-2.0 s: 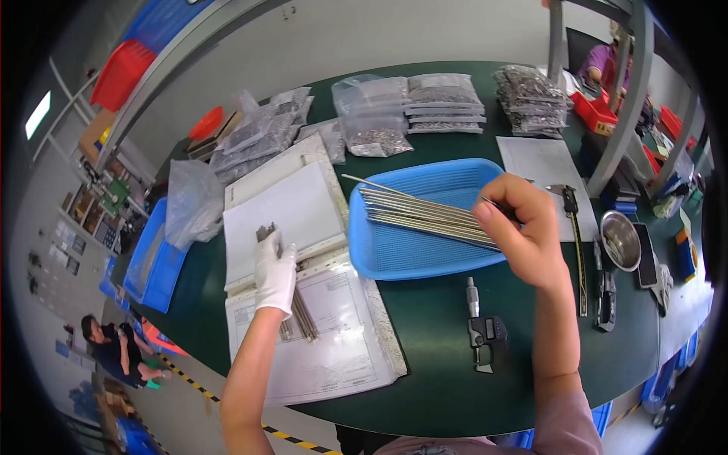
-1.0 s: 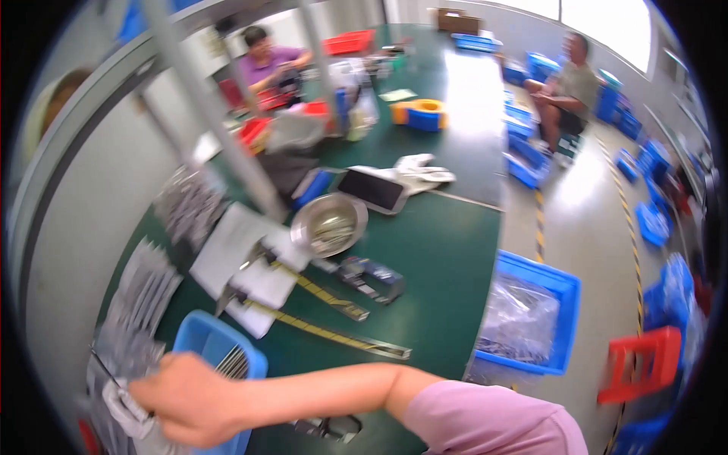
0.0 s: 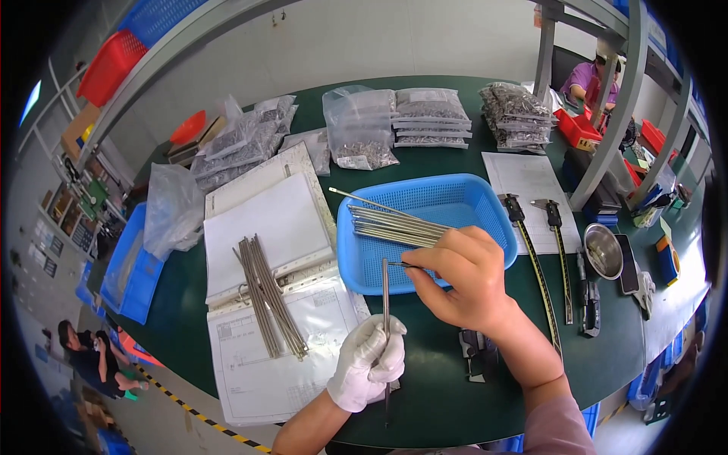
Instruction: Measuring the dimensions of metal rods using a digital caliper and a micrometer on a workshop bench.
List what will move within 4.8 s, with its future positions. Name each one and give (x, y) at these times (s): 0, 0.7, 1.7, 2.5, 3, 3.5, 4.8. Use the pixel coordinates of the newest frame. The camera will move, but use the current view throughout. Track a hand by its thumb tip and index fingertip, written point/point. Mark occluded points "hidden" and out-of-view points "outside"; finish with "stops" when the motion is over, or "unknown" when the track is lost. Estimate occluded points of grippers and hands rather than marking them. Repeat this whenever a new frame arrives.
small black-handled pin gauge: (407, 265) (408, 268) (421, 274) (434, 276) (433, 267) stops
left hand: (374, 328)/(401, 329) (379, 339)/(408, 343) (380, 335)/(407, 337) (391, 336)/(417, 344) (385, 332)/(412, 337) stops
right hand: (416, 270)/(415, 260) (413, 272)/(407, 265) (408, 281)/(417, 271) (421, 278)/(432, 276) (429, 268)/(436, 271) (433, 270)/(442, 264) (422, 270)/(430, 268)

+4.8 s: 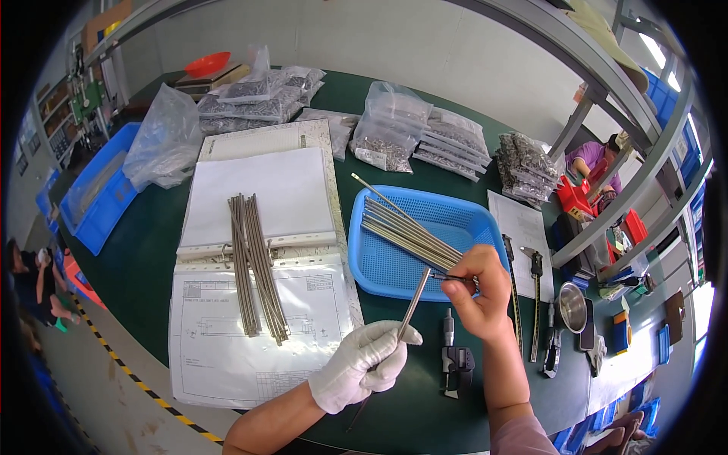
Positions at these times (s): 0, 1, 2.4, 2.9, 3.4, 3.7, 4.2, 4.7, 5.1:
long steel rod: (397, 342) (403, 341) (357, 339) (360, 321) (287, 307) (293, 300) (291, 306) (290, 304) (297, 306)
small black-handled pin gauge: (454, 279) (453, 276) (417, 275) (437, 256) (414, 290) (371, 356) (365, 394) (368, 393) (374, 390)
left hand: (392, 330)/(417, 341) (400, 330)/(424, 335) (343, 320)/(369, 326) (350, 325)/(370, 333) (271, 284)/(294, 293) (269, 260)/(283, 247) (267, 263)/(278, 255) (272, 266)/(273, 277) (281, 266)/(281, 276)
right hand: (448, 279)/(449, 279) (438, 288)/(444, 273) (413, 280)/(419, 274) (428, 264)/(442, 250) (411, 296)/(412, 284) (375, 355)/(374, 350) (371, 390)/(367, 387) (367, 395)/(372, 388) (370, 397)/(373, 385)

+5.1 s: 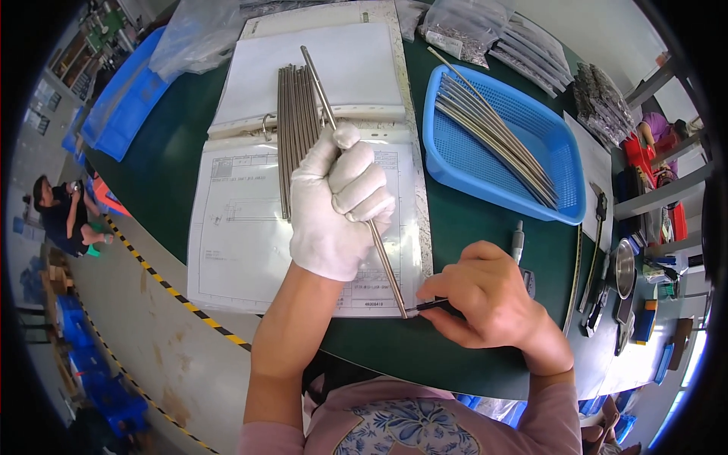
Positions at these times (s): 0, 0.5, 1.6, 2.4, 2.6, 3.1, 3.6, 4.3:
long steel rod: (355, 182) (359, 184) (372, 182) (373, 179) (373, 179) (374, 181) (367, 175) (382, 150)
small black-handled pin gauge: (432, 305) (429, 311) (441, 302) (451, 293) (449, 295) (445, 299) (431, 301) (423, 291)
left hand: (339, 132)/(340, 140) (340, 128)/(342, 141) (353, 132)/(357, 144) (348, 127)/(359, 138) (352, 129)/(361, 140) (354, 134)/(362, 144) (350, 137)/(368, 154) (381, 164)/(397, 199)
right hand: (425, 312)/(433, 298) (422, 317)/(435, 306) (438, 306)/(446, 295) (446, 302)/(452, 287) (444, 304)/(450, 291) (444, 299)/(448, 294) (426, 308)/(429, 295) (421, 296)/(433, 285)

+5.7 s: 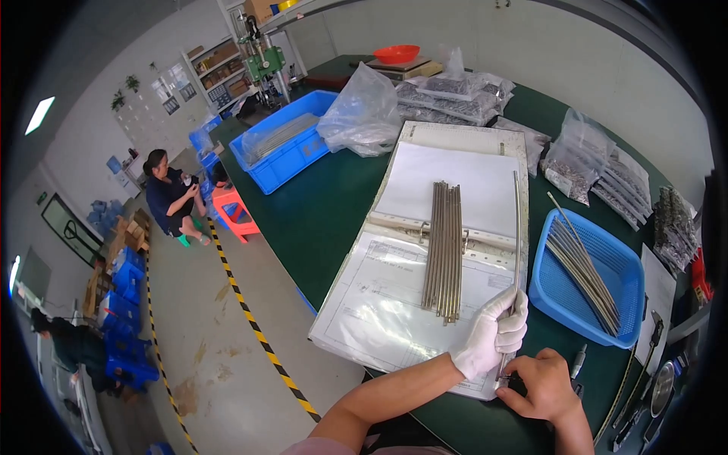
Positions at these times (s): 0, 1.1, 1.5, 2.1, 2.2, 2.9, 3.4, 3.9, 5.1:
long steel rod: (518, 284) (491, 280) (489, 279) (496, 283) (503, 285) (511, 283) (501, 285) (541, 331) (524, 379)
small black-handled pin gauge: hidden (512, 378) (510, 376) (501, 381) (498, 382) (500, 384) (491, 381) (560, 336) (575, 331)
left hand: (511, 286)/(517, 308) (490, 273)/(490, 291) (488, 272)/(488, 292) (493, 277)/(494, 297) (497, 278)/(499, 300) (504, 285)/(504, 310) (496, 283)/(501, 301) (529, 345)/(517, 373) (530, 351)/(526, 377)
right hand: (504, 387)/(512, 380) (521, 385)/(525, 381) (514, 384)/(522, 374) (504, 386)/(516, 380) (505, 389)/(511, 381) (499, 388)/(504, 385) (499, 380)/(504, 378) (555, 342)/(556, 334) (575, 340)/(585, 331)

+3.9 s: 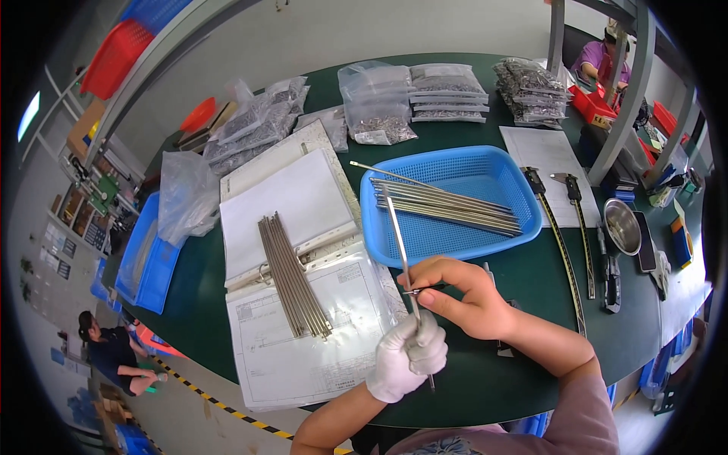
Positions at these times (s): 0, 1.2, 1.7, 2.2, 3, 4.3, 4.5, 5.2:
long steel rod: (412, 291) (423, 344) (423, 345) (418, 346) (409, 348) hidden hidden hidden
long steel rod: hidden hidden hidden hidden hidden hidden (284, 259) (423, 341)
small black-handled pin gauge: (425, 289) (435, 276) (434, 277) (441, 279) (457, 252) (466, 247) (467, 249) (443, 265)
right hand: (423, 298)/(419, 290) (445, 282)/(446, 270) (444, 282)/(448, 272) (441, 284)/(454, 277) (456, 257)/(455, 253) (465, 253)/(466, 247) (468, 253)/(465, 246) (450, 268)/(447, 259)

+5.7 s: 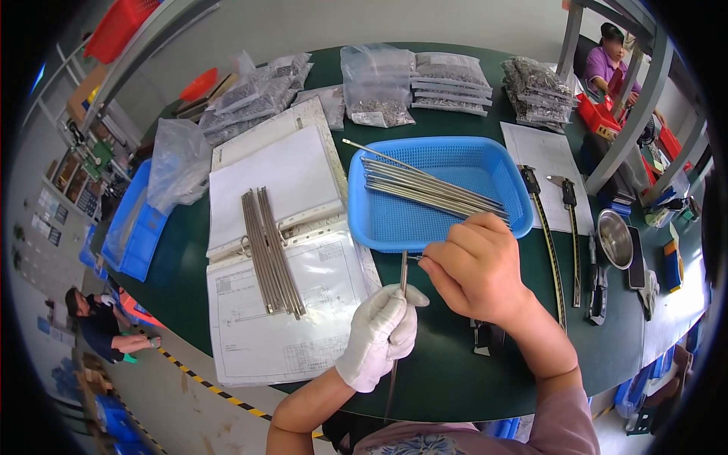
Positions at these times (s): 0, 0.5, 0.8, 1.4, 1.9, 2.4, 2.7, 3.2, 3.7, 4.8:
long steel rod: (398, 334) (398, 336) (398, 336) (397, 335) (398, 334) (399, 333) (408, 324) (423, 311) (316, 295) (315, 296)
small black-handled pin gauge: (424, 258) (429, 262) (422, 261) (418, 262) (418, 264) (425, 255) (439, 227) (416, 297) (388, 365) (395, 376)
right hand: (429, 262)/(436, 256) (431, 266)/(437, 259) (424, 267)/(434, 263) (420, 266)/(433, 262) (419, 270)/(442, 269) (426, 264)/(441, 263) (446, 232)/(447, 231) (495, 195)/(489, 189) (403, 353)/(389, 358) (395, 379)/(402, 369)

